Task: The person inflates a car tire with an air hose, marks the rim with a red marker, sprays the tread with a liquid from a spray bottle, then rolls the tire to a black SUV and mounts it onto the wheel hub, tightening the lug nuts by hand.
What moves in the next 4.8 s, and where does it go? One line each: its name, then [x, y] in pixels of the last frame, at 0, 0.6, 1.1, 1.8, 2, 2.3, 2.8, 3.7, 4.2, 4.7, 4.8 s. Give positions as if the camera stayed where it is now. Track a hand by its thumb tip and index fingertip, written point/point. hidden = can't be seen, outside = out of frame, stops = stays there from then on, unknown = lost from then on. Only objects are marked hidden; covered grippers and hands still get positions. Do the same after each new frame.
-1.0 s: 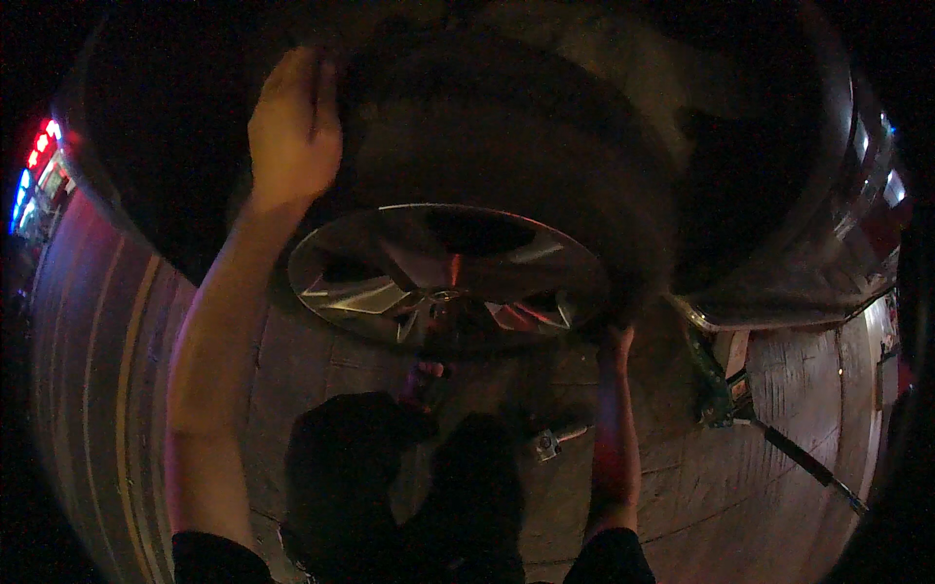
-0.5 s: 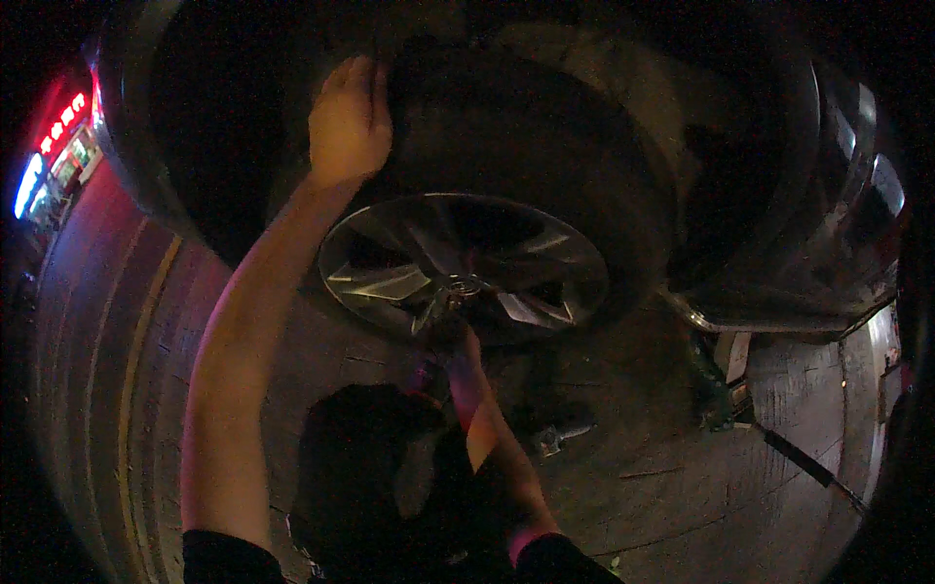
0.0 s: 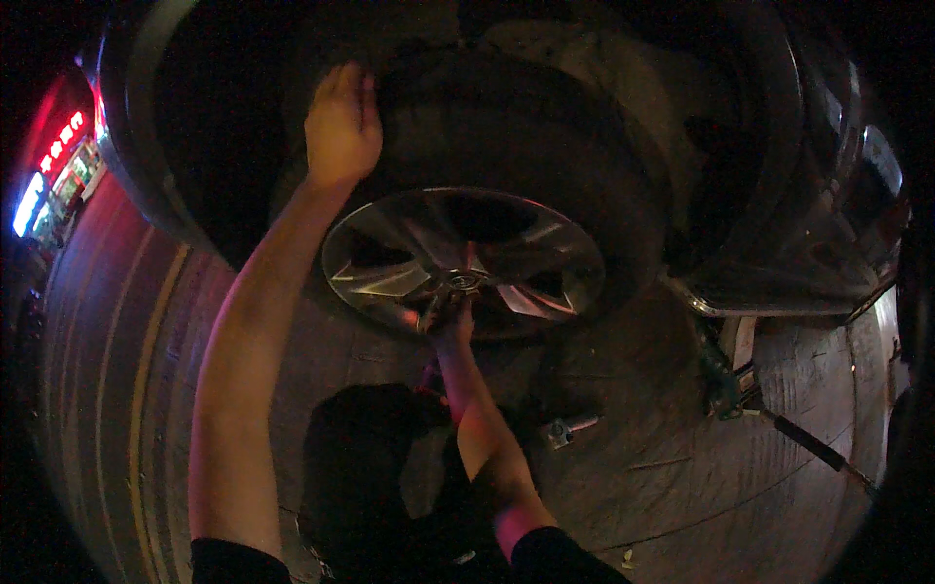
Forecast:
car tire with silver alloy rim: [465, 250] [454, 252] [469, 250] [497, 243] [469, 252] [479, 242] [483, 240] [491, 240] [452, 253] [487, 239] [481, 243]
small metal lug nut: [457, 298] [447, 301] [457, 296] [482, 291] [481, 286] [481, 286] [481, 286] [483, 291] [445, 302] [478, 289] [471, 293]
left hand: [373, 78]/[370, 75] [368, 78]/[364, 71] [346, 87]/[338, 70] [381, 70]/[379, 64] [356, 78]/[349, 73] [369, 69]/[355, 57] [378, 73]/[372, 66] [377, 69]/[369, 62] [357, 81]/[350, 74] [375, 72]/[367, 64] [368, 76]/[359, 67]
right hand: [468, 294]/[456, 285] [464, 294]/[455, 290] [461, 291]/[449, 284] [467, 287]/[469, 288] [561, 311]/[556, 311] [638, 300]/[635, 304] [625, 302]/[620, 300] [471, 287]/[458, 284] [455, 293]/[445, 284] [474, 285]/[463, 276] [468, 285]/[458, 275]

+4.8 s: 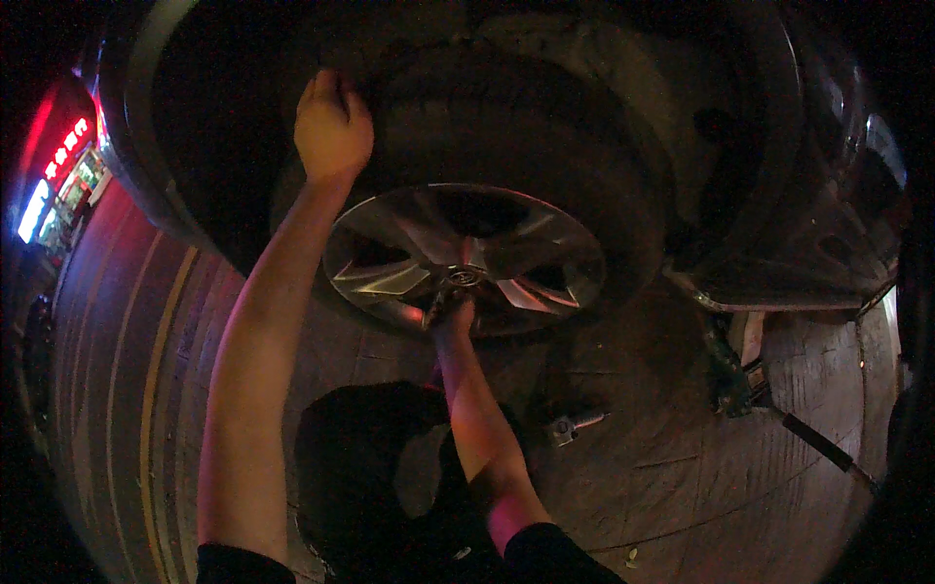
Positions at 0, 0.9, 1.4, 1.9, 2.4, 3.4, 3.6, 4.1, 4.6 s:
car tire with silver alloy rim: [465, 245] [466, 249] [462, 252] [476, 249] [476, 249] [484, 252] [457, 259] [468, 258] [487, 249]
left hand: [347, 88]/[339, 79] [350, 92]/[339, 82] [345, 95]/[335, 83] [354, 88]/[341, 77] [356, 87]/[345, 78] [356, 92]/[345, 81] [336, 104]/[324, 90] [345, 100]/[331, 87] [348, 97]/[338, 87]
right hand: [463, 286]/[452, 276] [454, 291]/[450, 282] [453, 292]/[450, 285] [469, 284]/[461, 274] [461, 285]/[461, 277] [444, 289]/[462, 283] [428, 298]/[443, 290] [468, 292]/[457, 278] [444, 294]/[451, 282]

